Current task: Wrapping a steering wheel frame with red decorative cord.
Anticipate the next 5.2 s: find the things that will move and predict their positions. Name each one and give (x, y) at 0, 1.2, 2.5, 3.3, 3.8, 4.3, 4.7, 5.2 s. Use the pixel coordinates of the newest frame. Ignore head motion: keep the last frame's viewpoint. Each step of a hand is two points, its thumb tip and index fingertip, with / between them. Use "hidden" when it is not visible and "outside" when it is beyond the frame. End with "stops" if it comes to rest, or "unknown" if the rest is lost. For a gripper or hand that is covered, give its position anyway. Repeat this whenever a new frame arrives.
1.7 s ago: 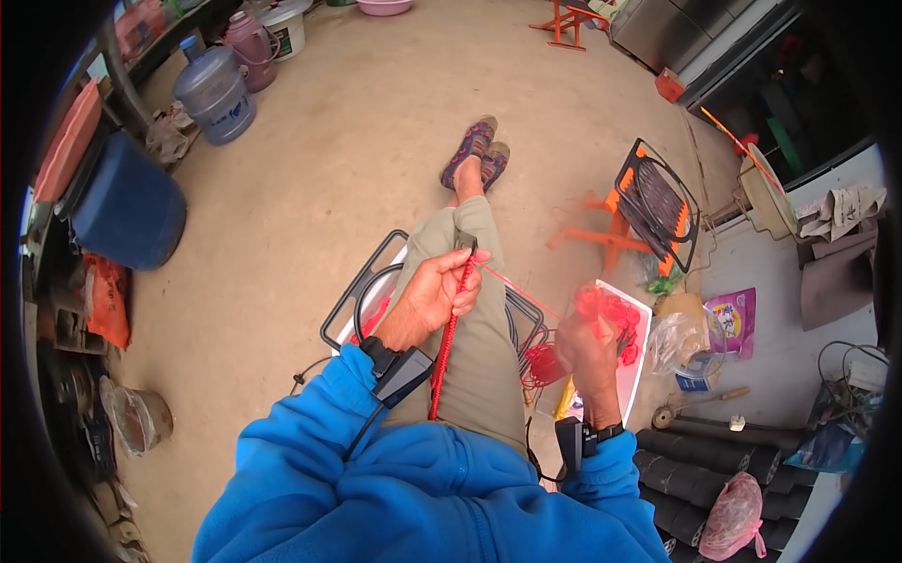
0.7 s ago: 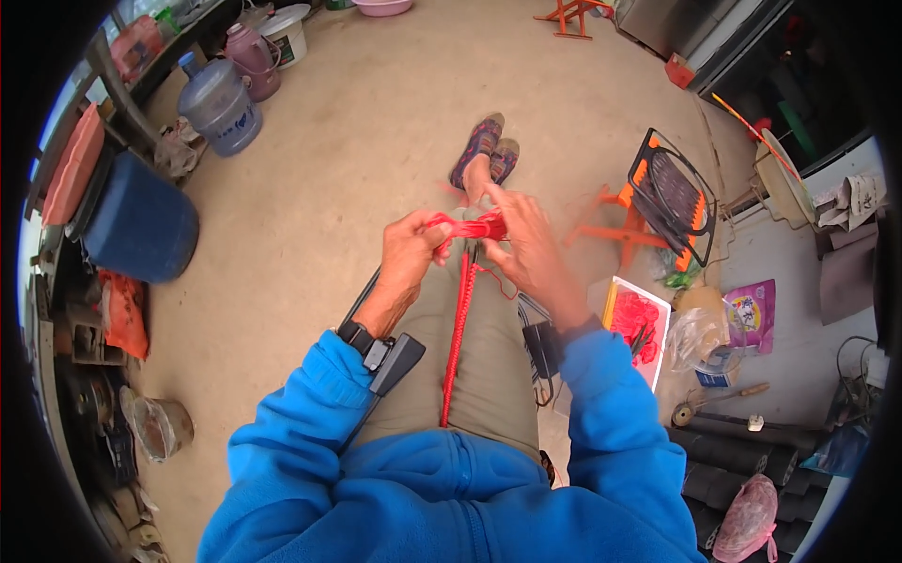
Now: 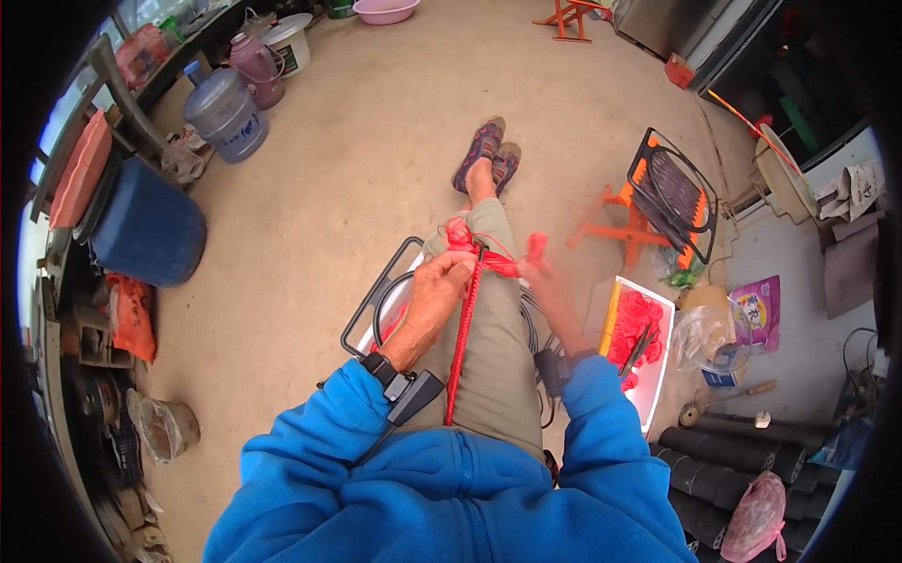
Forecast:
bundle of red cord: (499, 262) (521, 283) (516, 315) (490, 283) (481, 273) (497, 236) (536, 269) (621, 326)
left hand: (470, 263)/(477, 264) (470, 262)/(482, 259) (466, 256)/(481, 265) (448, 238)/(456, 247) (440, 239)/(436, 247) (437, 209)/(437, 222) (458, 202)/(461, 217) (462, 262)/(473, 266)
right hand: (520, 270)/(522, 259) (501, 260)/(506, 269) (506, 310)/(510, 321) (494, 298)/(509, 287) (491, 257)/(496, 242) (521, 209)/(509, 217) (561, 239)/(564, 253) (617, 304)/(618, 302)

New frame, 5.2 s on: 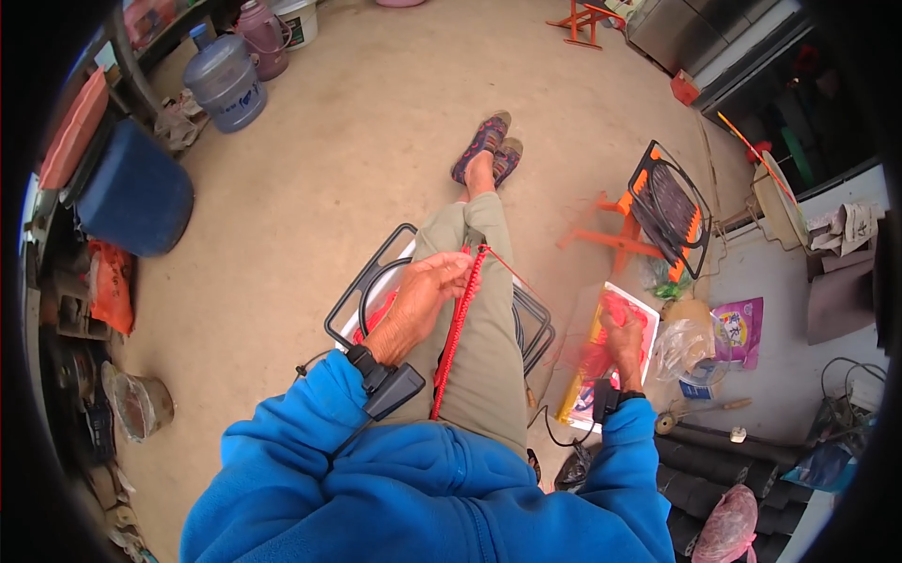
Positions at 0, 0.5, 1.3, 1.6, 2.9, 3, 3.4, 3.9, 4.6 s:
bundle of red cord: (609, 331) (512, 285) (526, 296) (521, 302) (463, 237) stops
left hand: (461, 255)/(471, 259) (468, 248)/(474, 252) (468, 241)/(482, 256) (463, 247)/(474, 258) (448, 242)/(448, 243) (453, 240)/(453, 241) stops
right hand: (607, 309)/(608, 307) (500, 271)/(495, 281) (526, 278)/(533, 292) (515, 297)/(521, 310) (488, 260)/(478, 262) (492, 261)/(482, 262) (490, 257)/(487, 256) (485, 249)/(482, 256) (479, 271)/(482, 279)

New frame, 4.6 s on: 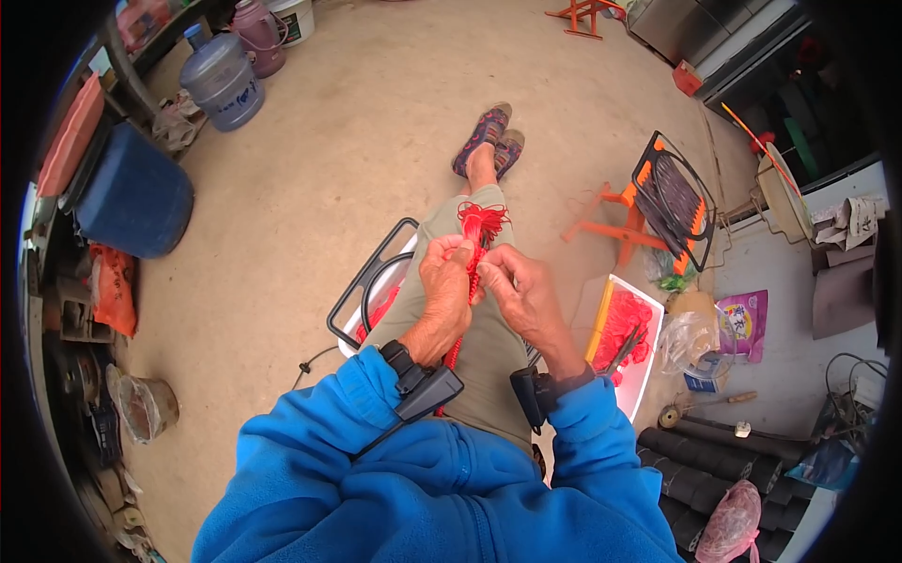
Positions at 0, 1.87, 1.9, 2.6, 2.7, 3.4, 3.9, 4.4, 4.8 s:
bundle of red cord: (475, 229) (478, 246) (478, 247) (613, 282) (553, 287) (504, 291) (485, 302) (519, 291) (565, 313)
left hand: (464, 240)/(463, 240) (468, 257)/(473, 259) (471, 260)/(475, 262) (466, 248)/(485, 256) (467, 250)/(487, 253) (461, 257)/(475, 260) (468, 255)/(476, 266) (464, 251)/(470, 264) (461, 249)/(478, 256)
right hand: (485, 267)/(488, 275) (493, 270)/(477, 250) (492, 270)/(478, 252) (631, 233)/(614, 237) (533, 270)/(529, 253) (473, 291)/(480, 276) (466, 305)/(473, 272) (487, 289)/(497, 278) (561, 287)/(554, 281)

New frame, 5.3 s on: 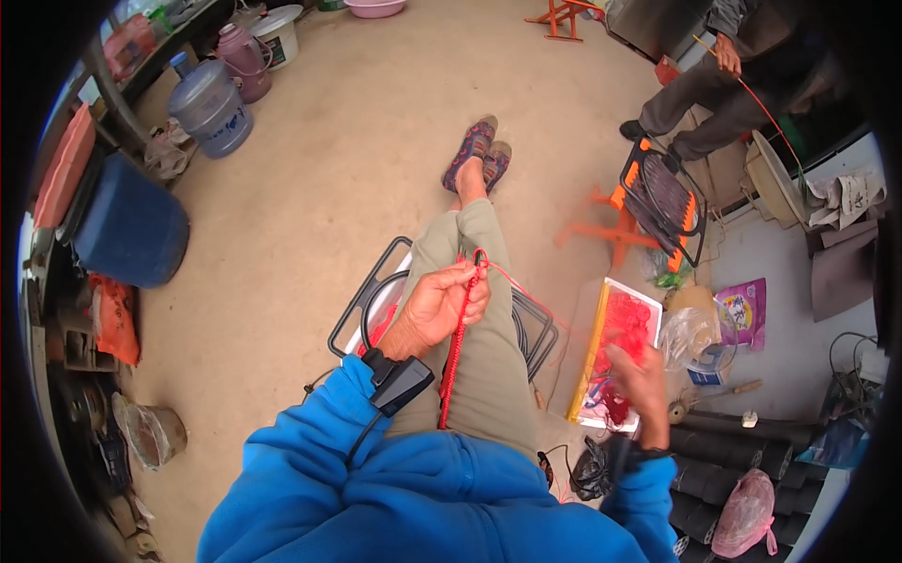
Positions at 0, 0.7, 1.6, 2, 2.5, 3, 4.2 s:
black metal frame partly wrapped in red cord: (457, 341) (458, 339) (453, 334) (454, 322) (457, 326) (458, 338) (460, 337)
bundle of red cord: (620, 359) (499, 265) (494, 298) (461, 273) (448, 221) (642, 323) (557, 272)
left hand: (471, 266)/(481, 274) (471, 272)/(487, 271) (442, 230)/(447, 247) (455, 254)/(451, 259) (428, 205)/(430, 214) (436, 250)/(449, 266) (468, 260)/(491, 272)
right hand: (612, 350)/(611, 335) (480, 269)/(486, 290) (496, 301)/(500, 281) (462, 283)/(476, 232) (453, 243)/(454, 240) (676, 303)/(669, 314) (562, 246)/(566, 262)

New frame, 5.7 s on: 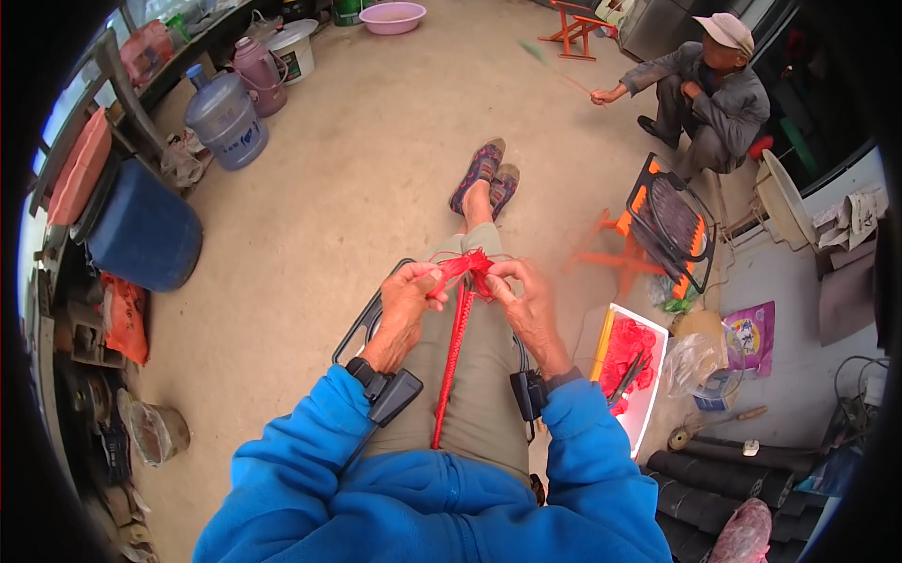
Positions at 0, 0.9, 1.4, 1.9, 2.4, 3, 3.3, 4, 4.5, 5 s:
black metal frame partly wrapped in red cord: (455, 348) (458, 359) (451, 366) (455, 367) (457, 367) (448, 372) (447, 372) (461, 396) (449, 382) (449, 382)
bundle of red cord: (458, 270) (494, 288) (678, 363) (514, 325) (577, 297) (489, 314) (640, 339) (647, 399) (620, 408) (558, 404)
left hand: (436, 272)/(436, 272) (470, 303)/(480, 303) (464, 292)/(475, 295) (474, 296)/(485, 297) (477, 300)/(491, 299) (477, 296)/(473, 269) (477, 286)/(485, 279) (496, 307)/(504, 296) (467, 336)/(475, 326) (422, 333)/(431, 299)
right hand: (496, 278)/(500, 259) (522, 297)/(521, 285) (732, 319)/(712, 335) (495, 309)/(497, 312) (581, 268)/(582, 277) (464, 338)/(461, 324) (627, 331)/(635, 292) (704, 376)/(681, 370) (655, 383)/(630, 381) (595, 368)/(579, 368)

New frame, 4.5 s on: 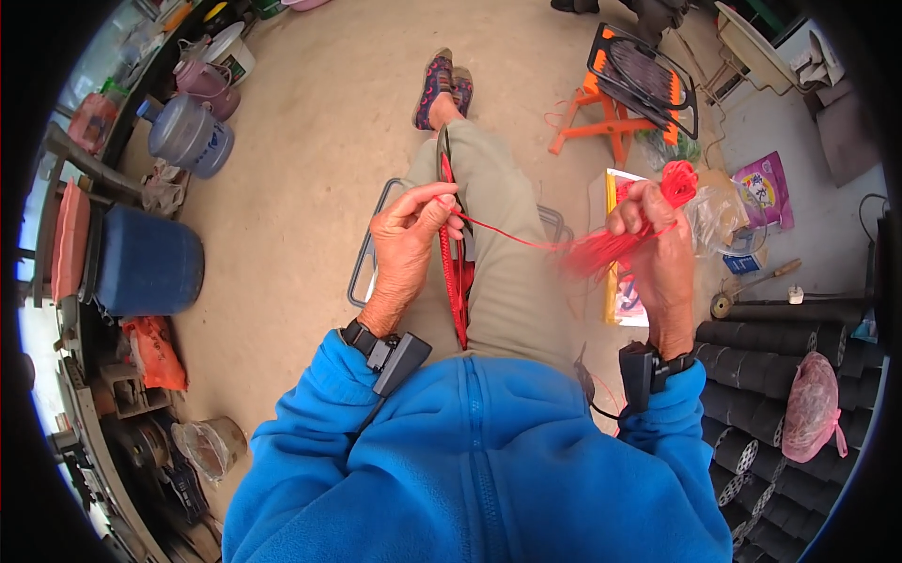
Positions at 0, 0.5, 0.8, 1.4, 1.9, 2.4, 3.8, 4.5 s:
black metal frame partly wrapped in red cord: (450, 253) (450, 253) (450, 253) (450, 253) (450, 253) (442, 254) (478, 238) (487, 247)
bundle of red cord: (631, 228) (568, 250) (548, 223) (503, 203) (656, 232) (683, 264) (697, 313) (562, 230)
left hand: (446, 197)/(453, 188) (401, 208)/(399, 170) (540, 249)/(541, 215) (509, 217)/(514, 203) (382, 208)/(392, 202) (442, 197)/(468, 202) (479, 200)/(498, 209) (500, 206)/(527, 217)
right hand: (658, 188)/(631, 196) (594, 200)/(578, 206) (558, 201)/(536, 185) (606, 253)/(606, 227) (697, 199)/(680, 206) (743, 226)/(724, 235) (731, 294)/(718, 292) (533, 220)/(532, 223)

